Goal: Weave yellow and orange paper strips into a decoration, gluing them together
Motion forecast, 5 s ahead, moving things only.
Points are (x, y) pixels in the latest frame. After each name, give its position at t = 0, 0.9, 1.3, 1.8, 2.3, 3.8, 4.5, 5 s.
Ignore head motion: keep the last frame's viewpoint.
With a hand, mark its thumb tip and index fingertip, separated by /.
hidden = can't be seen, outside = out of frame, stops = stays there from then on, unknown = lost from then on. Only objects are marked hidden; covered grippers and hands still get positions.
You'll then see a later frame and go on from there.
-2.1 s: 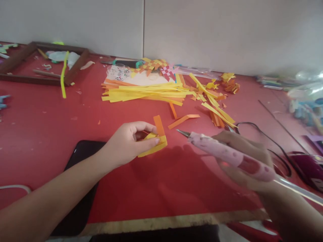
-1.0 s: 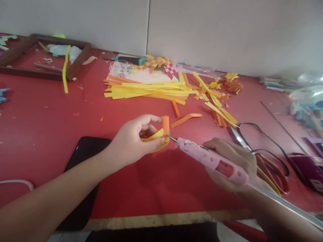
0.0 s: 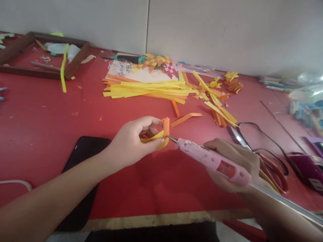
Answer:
pink hot glue gun: (214, 161) (214, 162) (212, 142) (227, 138) stops
yellow and orange woven paper piece: (163, 137) (163, 136) (163, 137) (165, 140) (170, 146) (162, 136) (164, 142) (166, 141)
folded yellow paper strip: hidden hidden hidden hidden hidden (179, 153) (174, 151) (174, 148)
left hand: (167, 140)/(162, 128) (167, 139)/(163, 135) (166, 139)/(161, 133) (167, 143)/(164, 127) (173, 153)/(170, 134) (160, 129)/(156, 123) (169, 144)/(165, 133) (167, 143)/(166, 125)
right hand: (208, 161)/(206, 153) (208, 160)/(205, 151) (225, 146)/(213, 137) (207, 128)/(199, 127) (174, 140)/(171, 145) (179, 143)/(178, 138) (175, 138)/(175, 138) (176, 136)/(176, 135)

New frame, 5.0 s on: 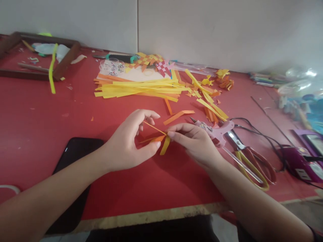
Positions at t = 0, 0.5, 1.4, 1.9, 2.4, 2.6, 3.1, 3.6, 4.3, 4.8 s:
yellow and orange woven paper piece: (157, 138) (156, 136) (161, 128) (161, 131) (162, 128) (161, 130) (162, 129) (163, 128) (165, 129) (169, 141)
folded yellow paper strip: (166, 145) (169, 138) (177, 130) (174, 133) (178, 129) (165, 144) (169, 142) (174, 144) (181, 139) hidden
left hand: (158, 140)/(156, 123) (156, 128)/(152, 127) (154, 123)/(153, 119) (151, 124)/(154, 121) (154, 124)/(153, 123) (159, 129)/(156, 130) (159, 135)/(151, 126) (161, 135)/(152, 122) (156, 136)/(155, 124) (161, 147)/(161, 136)
right hand: (167, 133)/(168, 133) (174, 130)/(175, 129) (179, 133)/(185, 133) (178, 133)/(177, 132) (180, 134)/(178, 131) (169, 139)/(163, 140) (168, 134)/(168, 135) (169, 133)/(174, 131) (180, 128)/(177, 128) (175, 132)/(169, 130)

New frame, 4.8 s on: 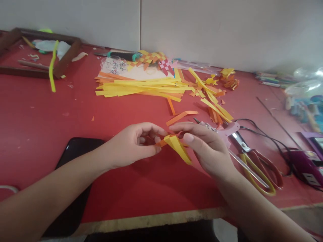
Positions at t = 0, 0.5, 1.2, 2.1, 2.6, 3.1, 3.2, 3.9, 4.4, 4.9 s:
yellow and orange woven paper piece: (173, 143) (169, 148) (167, 151) (161, 128) (165, 135) (164, 140) stops
folded yellow paper strip: hidden hidden hidden (180, 158) (177, 147) (181, 148) stops
left hand: (163, 149)/(164, 137) (167, 145)/(165, 150) (164, 148)/(163, 152) (155, 125)/(154, 130) (161, 138)/(163, 139) (165, 141)/(166, 140) (165, 141)/(166, 141) (166, 145)/(168, 144) (164, 145)/(166, 146) (167, 147)/(165, 146)
right hand: (179, 134)/(172, 131) (171, 141)/(167, 139) (169, 143)/(166, 146) (181, 154)/(179, 158) (166, 145)/(164, 144) (166, 145)/(171, 143) (166, 147)/(171, 143) (167, 149)/(172, 144) stops

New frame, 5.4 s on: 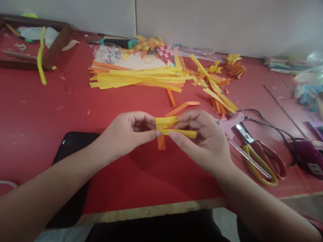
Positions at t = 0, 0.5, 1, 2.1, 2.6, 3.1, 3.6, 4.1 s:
yellow and orange woven paper piece: (165, 124) (168, 120) (174, 124) (169, 140) (159, 147) (159, 149) stops
left hand: (164, 138)/(156, 130) (164, 131)/(156, 125) (165, 132)/(160, 121) (161, 125)/(159, 124) (155, 133)/(157, 130) (152, 140)/(149, 136) stops
right hand: (170, 134)/(181, 125) (164, 134)/(165, 135) (165, 136)/(162, 129) (175, 131)/(165, 134) (170, 140)/(164, 136) (163, 146)/(157, 138) stops

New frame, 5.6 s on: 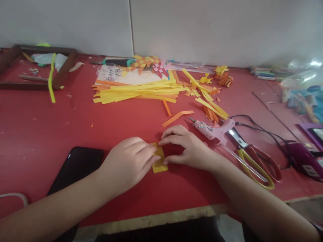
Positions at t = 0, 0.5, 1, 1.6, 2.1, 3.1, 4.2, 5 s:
left hand: (156, 158)/(153, 153) (154, 152)/(153, 146) (149, 144)/(152, 143) (148, 153)/(153, 145) (143, 149)/(153, 143) (148, 153)/(147, 150) (149, 147)/(145, 149) (148, 151)/(142, 155)
right hand: (162, 159)/(159, 147) (160, 148)/(164, 149) (166, 145)/(160, 149) (163, 146)/(159, 148) (160, 150)/(156, 150) (160, 149)/(158, 148) (155, 144)/(157, 148) (158, 150)/(154, 148)

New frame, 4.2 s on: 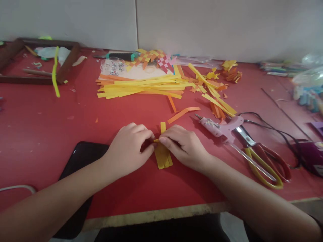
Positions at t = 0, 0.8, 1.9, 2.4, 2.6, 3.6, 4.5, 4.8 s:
left hand: (154, 143)/(150, 145) (154, 147)/(147, 151) (151, 140)/(152, 140) (147, 142)/(149, 139) (148, 144)/(150, 132) (153, 149)/(153, 145) (160, 145)/(162, 152) (160, 145)/(162, 151)
right hand: (161, 140)/(162, 144) (163, 146)/(159, 144) (163, 149)/(157, 146) (164, 149)/(157, 147) (175, 136)/(170, 133) (166, 150)/(162, 143) (168, 148)/(165, 137) (168, 148)/(164, 146)

